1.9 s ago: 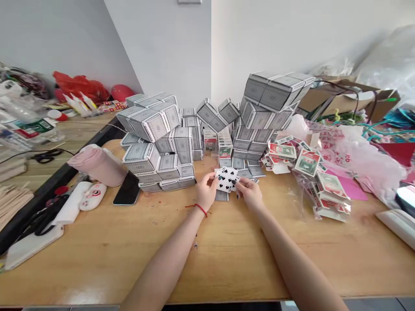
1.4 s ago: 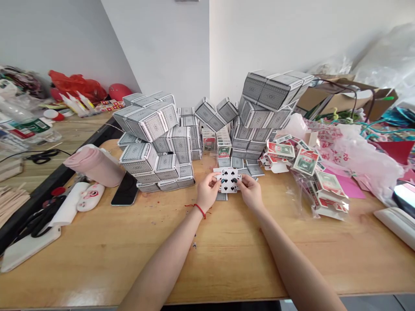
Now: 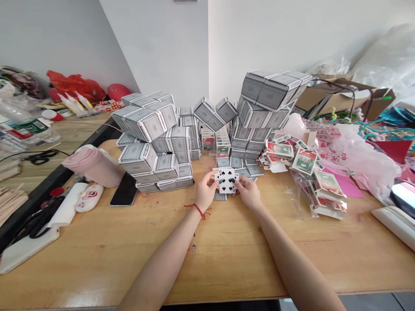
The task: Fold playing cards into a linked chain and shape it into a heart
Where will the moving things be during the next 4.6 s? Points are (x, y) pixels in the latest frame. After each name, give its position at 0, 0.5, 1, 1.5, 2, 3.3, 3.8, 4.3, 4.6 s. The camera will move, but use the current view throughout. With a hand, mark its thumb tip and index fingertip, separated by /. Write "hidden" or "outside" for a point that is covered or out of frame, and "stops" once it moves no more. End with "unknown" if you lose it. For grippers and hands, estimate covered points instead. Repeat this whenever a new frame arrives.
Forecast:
left hand: (218, 182)/(218, 172) (219, 182)/(218, 172) (222, 183)/(221, 184) (223, 185)/(227, 182) (224, 183)/(224, 181) (219, 178)/(216, 188) (217, 178)/(216, 189) (219, 179)/(216, 191) (223, 183)/(218, 192)
right hand: (233, 181)/(232, 183) (233, 182)/(230, 182) (235, 181)/(235, 187) (237, 181)/(236, 185) (234, 183)/(236, 190) (226, 186)/(229, 194) (227, 187)/(230, 195) (228, 185)/(232, 193) (234, 180)/(235, 188)

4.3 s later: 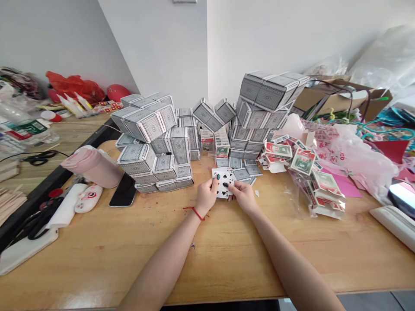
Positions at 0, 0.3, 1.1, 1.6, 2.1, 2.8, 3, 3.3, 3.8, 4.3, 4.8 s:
left hand: (218, 179)/(215, 192) (223, 183)/(218, 193) (221, 184)/(217, 196) (220, 183)/(216, 196) (220, 182)/(219, 188) (221, 182)/(217, 191) (221, 182)/(217, 192) (227, 187)/(218, 197) stops
right hand: (227, 185)/(231, 194) (233, 180)/(234, 188) (233, 182)/(231, 185) (230, 185)/(231, 188) (229, 185)/(231, 188) (233, 181)/(228, 180) (233, 182)/(228, 179) (238, 185)/(233, 181) unknown

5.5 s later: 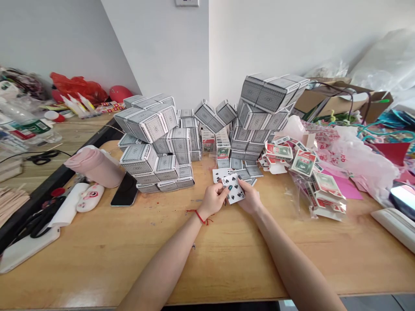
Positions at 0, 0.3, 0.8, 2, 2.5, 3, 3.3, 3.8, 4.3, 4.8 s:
spade playing cards held together: (233, 188) (232, 189) (229, 185) (226, 187) (226, 188) (225, 190) (225, 189) (226, 190) stops
left hand: (231, 189)/(225, 197) (232, 189)/(228, 197) (227, 184)/(223, 192) (222, 183)/(220, 191) (220, 182)/(221, 176) (219, 181)/(219, 178) (219, 181)/(220, 177) (220, 183)/(223, 181) (220, 184)/(223, 181) (218, 185)/(223, 184)
right hand: (237, 179)/(233, 185) (236, 181)/(235, 189) (236, 181)/(230, 185) (232, 185)/(231, 181) stops

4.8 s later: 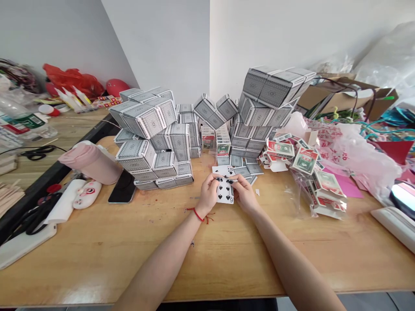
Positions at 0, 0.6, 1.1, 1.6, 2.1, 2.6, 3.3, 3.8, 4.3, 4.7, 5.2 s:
spade playing cards held together: (225, 191) (225, 192) (226, 193) (226, 193) (224, 194) (225, 195) (224, 197) (223, 195) (222, 197) (223, 196) (225, 182)
left hand: (218, 183)/(223, 181) (222, 180)/(223, 183) (222, 181)/(221, 188) (223, 181)/(224, 187) (222, 181)/(223, 188) (224, 183)/(223, 188) (224, 183)/(221, 191) (223, 183)/(221, 189) (222, 182)/(222, 189) (223, 182)/(222, 190) (221, 180)/(220, 176)
right hand: (231, 184)/(230, 183) (233, 185)/(231, 186) (233, 185)/(232, 186) (232, 179)/(233, 187) (228, 183)/(233, 193) (229, 182)/(234, 194) (226, 186)/(225, 198) (226, 187)/(224, 196) (224, 187)/(226, 197) (225, 187)/(227, 197) (232, 179)/(229, 171)

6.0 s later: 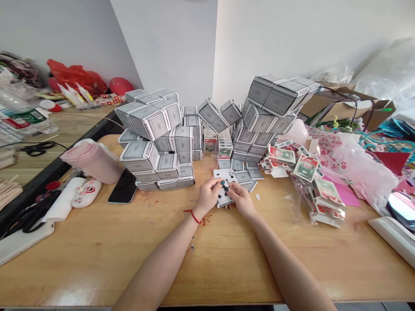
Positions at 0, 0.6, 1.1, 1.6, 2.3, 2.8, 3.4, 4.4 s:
left hand: (222, 184)/(225, 182) (219, 181)/(221, 182) (220, 183)/(221, 186) (221, 184)/(223, 182) (218, 186)/(222, 186) (221, 189)/(225, 192) (223, 184)/(225, 182) (223, 183)/(225, 187)
right hand: (226, 189)/(224, 189) (228, 187)/(230, 188) (231, 186)/(232, 187) (231, 187)/(226, 179) (233, 188)/(228, 184) (229, 190)/(221, 195) (230, 186)/(223, 186) (225, 191)/(218, 188)

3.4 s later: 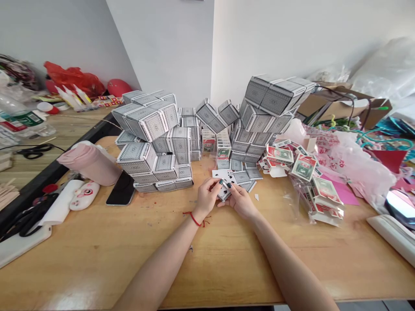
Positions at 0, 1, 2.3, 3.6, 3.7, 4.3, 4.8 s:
spade playing cards held together: (224, 191) (221, 192) (220, 188) (223, 181) stops
left hand: (222, 184)/(223, 183) (222, 183)/(224, 188) (214, 180)/(212, 194) (218, 181)/(214, 178) (218, 182)/(215, 180) (220, 185)/(218, 181) (220, 185)/(218, 176)
right hand: (228, 186)/(221, 186) (223, 191)/(217, 189) (221, 193)/(221, 203) (229, 185)/(228, 186) (229, 186)/(227, 186) (230, 188)/(227, 186) (232, 189)/(227, 186)

